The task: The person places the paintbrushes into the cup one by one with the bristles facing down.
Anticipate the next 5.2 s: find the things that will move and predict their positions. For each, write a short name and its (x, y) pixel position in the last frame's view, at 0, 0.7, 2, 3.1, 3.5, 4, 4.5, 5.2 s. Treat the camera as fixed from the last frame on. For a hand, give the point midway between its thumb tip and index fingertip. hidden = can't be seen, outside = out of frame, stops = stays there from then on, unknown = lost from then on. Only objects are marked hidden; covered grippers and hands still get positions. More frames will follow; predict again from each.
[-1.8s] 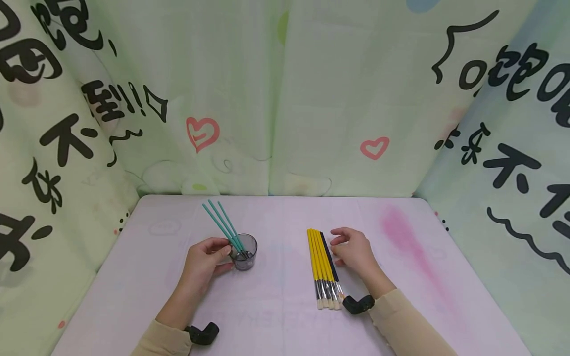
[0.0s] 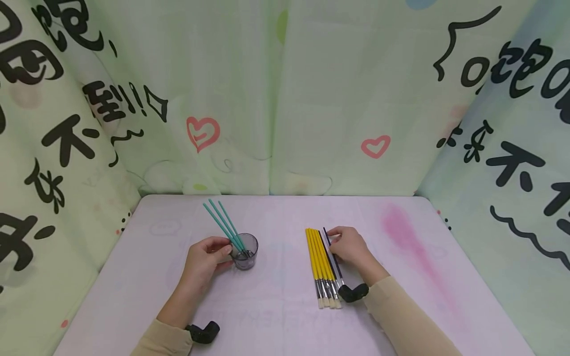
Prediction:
dark purple paintbrush: (335, 261) (306, 236) (250, 223) (237, 230) stops
right hand: (336, 240) (310, 213) (257, 205) (268, 216) (281, 220) (300, 224) (319, 228) (335, 239)

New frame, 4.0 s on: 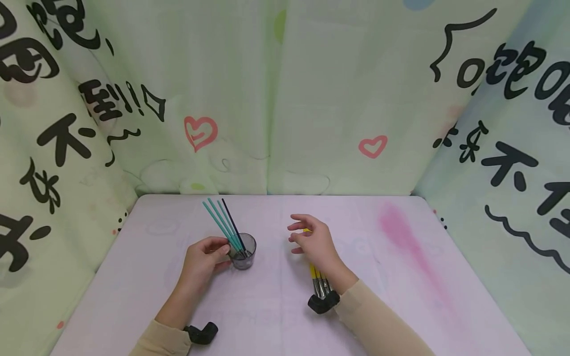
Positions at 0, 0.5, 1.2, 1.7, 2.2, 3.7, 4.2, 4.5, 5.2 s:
thin dark paintbrush: (327, 261) (327, 261) (327, 261) (327, 261) (329, 261) (317, 237) (295, 218) (278, 211) (249, 222)
right hand: (298, 224) (317, 228) (333, 238) (332, 243) (331, 242) (323, 221) (304, 204) (289, 198) (257, 207)

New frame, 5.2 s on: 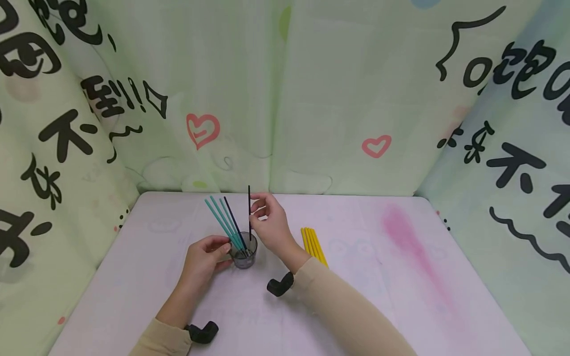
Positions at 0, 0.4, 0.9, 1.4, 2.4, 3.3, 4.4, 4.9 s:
thin dark paintbrush: (250, 221) (247, 226) (240, 227) stops
thin yellow paintbrush: (321, 251) (321, 251) (321, 251) (321, 251) (321, 251) (321, 251) (329, 260) (318, 242)
right hand: (259, 206) (254, 213) (264, 216) (282, 225) (321, 233) (331, 244) (332, 243) (324, 223)

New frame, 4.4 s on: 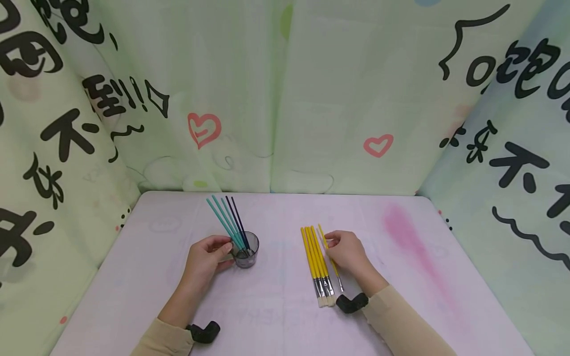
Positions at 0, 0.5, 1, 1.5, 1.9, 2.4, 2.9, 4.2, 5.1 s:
thin yellow paintbrush: (332, 260) (321, 242) (292, 220) (266, 206) (254, 214) (248, 225) (243, 222) stops
right hand: (334, 243) (326, 222) (300, 206) (276, 196) (264, 202) (256, 213) (262, 216) (313, 229) (327, 241)

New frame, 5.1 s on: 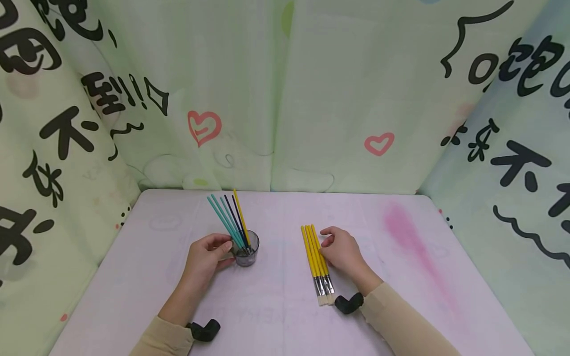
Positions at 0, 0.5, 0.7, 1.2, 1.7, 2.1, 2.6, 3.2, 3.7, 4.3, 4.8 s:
wide yellow paintbrush: (323, 265) (326, 264) (326, 264) (328, 258) (319, 240) (303, 224) (276, 210) (256, 212) (250, 221) (244, 219) (244, 219)
right hand: (327, 240) (329, 242) (329, 242) (329, 236) (324, 217) (311, 204) (288, 192) (266, 196) (258, 205) (264, 213) (282, 217)

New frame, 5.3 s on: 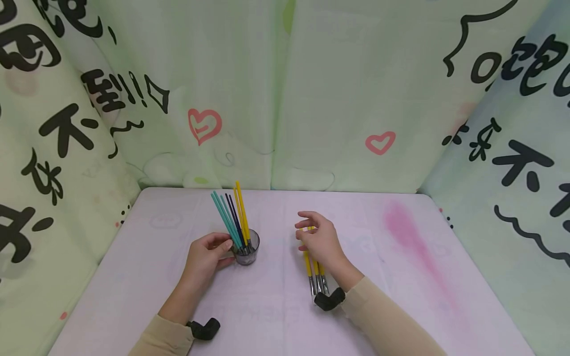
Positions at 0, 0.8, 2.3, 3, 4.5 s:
yellow flat paintbrush: (322, 267) (322, 267) (320, 264) (321, 262) (264, 206)
right hand: (304, 222) (325, 235) (326, 240) (323, 236) (282, 188)

